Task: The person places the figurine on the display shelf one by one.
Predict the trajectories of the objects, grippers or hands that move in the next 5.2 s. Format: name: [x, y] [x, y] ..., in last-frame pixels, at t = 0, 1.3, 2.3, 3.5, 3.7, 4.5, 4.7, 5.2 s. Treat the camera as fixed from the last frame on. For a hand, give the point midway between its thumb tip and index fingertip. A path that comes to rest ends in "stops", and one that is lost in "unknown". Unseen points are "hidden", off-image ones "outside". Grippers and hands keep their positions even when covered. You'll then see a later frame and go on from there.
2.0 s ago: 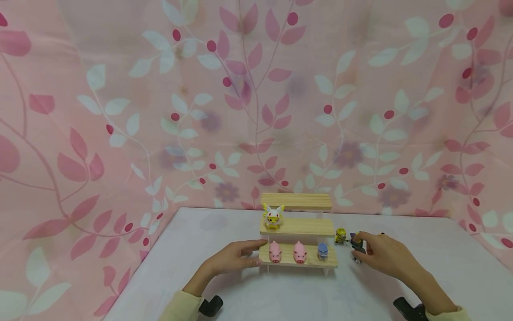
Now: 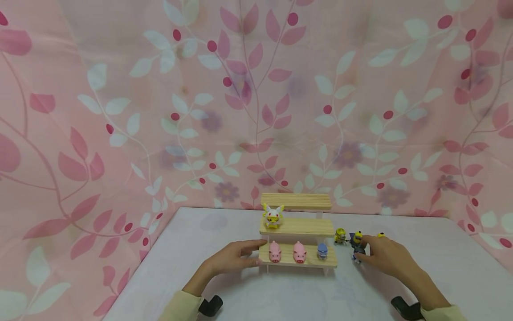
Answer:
dark-hooded figurine with white face: [358, 251] [349, 236] [319, 228] [297, 220] stops
right hand: [359, 255] [348, 239] [318, 231] [295, 222] [295, 221] [294, 219] [295, 220] [305, 223]

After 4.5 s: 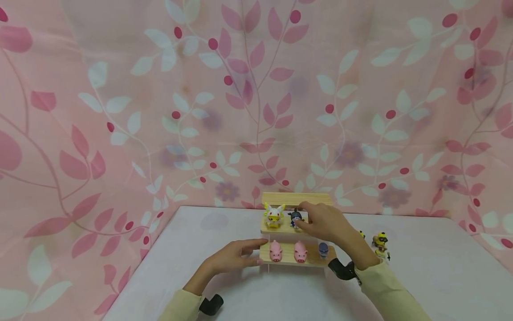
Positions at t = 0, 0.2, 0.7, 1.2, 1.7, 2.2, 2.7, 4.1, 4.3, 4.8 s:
right hand: [295, 219] [297, 219] [306, 223] [322, 227] [336, 232] [347, 239] [358, 245] [379, 256] stops

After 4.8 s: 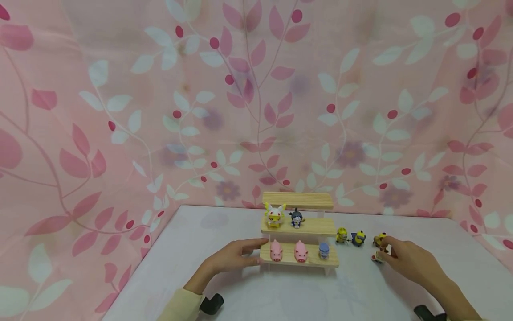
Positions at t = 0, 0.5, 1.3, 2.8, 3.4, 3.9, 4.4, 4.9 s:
beige figurine with red and brown crown: [379, 254] [378, 249] [374, 235] [330, 222] [325, 221] stops
right hand: [381, 257] [377, 252] [367, 240] [328, 224] [322, 222] [320, 220] [326, 217] [336, 220]

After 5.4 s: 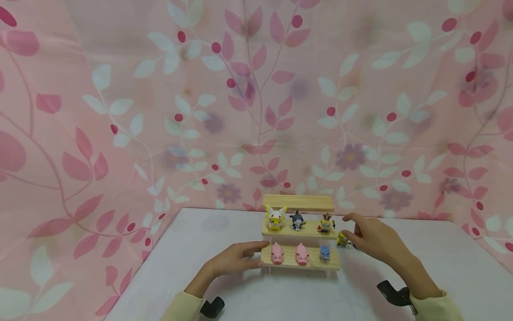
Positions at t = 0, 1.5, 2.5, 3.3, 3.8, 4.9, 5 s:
yellow duck figurine in olive outfit: [342, 239] [343, 238] [345, 236] [351, 225] [351, 219] [328, 204] [324, 203]
right hand: [342, 230] [342, 238] [346, 240] [351, 230] [351, 223] [328, 209] [324, 209]

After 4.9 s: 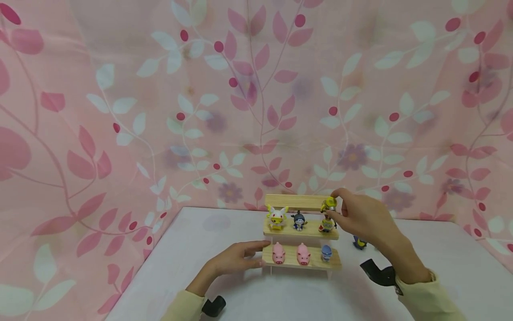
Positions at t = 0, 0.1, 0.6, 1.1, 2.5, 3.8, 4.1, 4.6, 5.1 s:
yellow duck figurine in olive outfit: [329, 204] [326, 203] [309, 198] [298, 193] [275, 195] stops
right hand: [330, 210] [325, 209] [308, 202] [296, 197] [273, 197] [277, 195] [286, 198] [304, 205] [319, 210]

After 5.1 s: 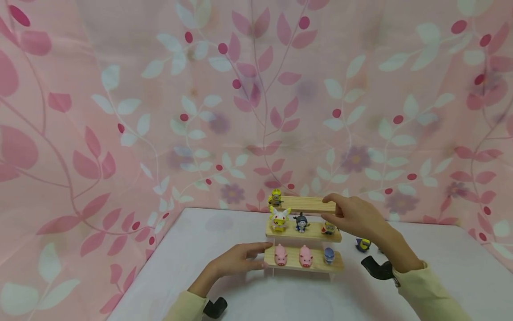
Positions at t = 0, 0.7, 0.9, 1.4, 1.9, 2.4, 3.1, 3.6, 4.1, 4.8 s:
yellow duck figurine with dark blue cape: [363, 244] [363, 244] [363, 244] [363, 244] [363, 244] [363, 244] [363, 244] [366, 240] [363, 232] [360, 221]
right hand: [321, 212] [341, 221] [347, 224] [358, 235] [363, 240] [364, 242] [365, 246] [366, 244] [363, 235] [361, 225]

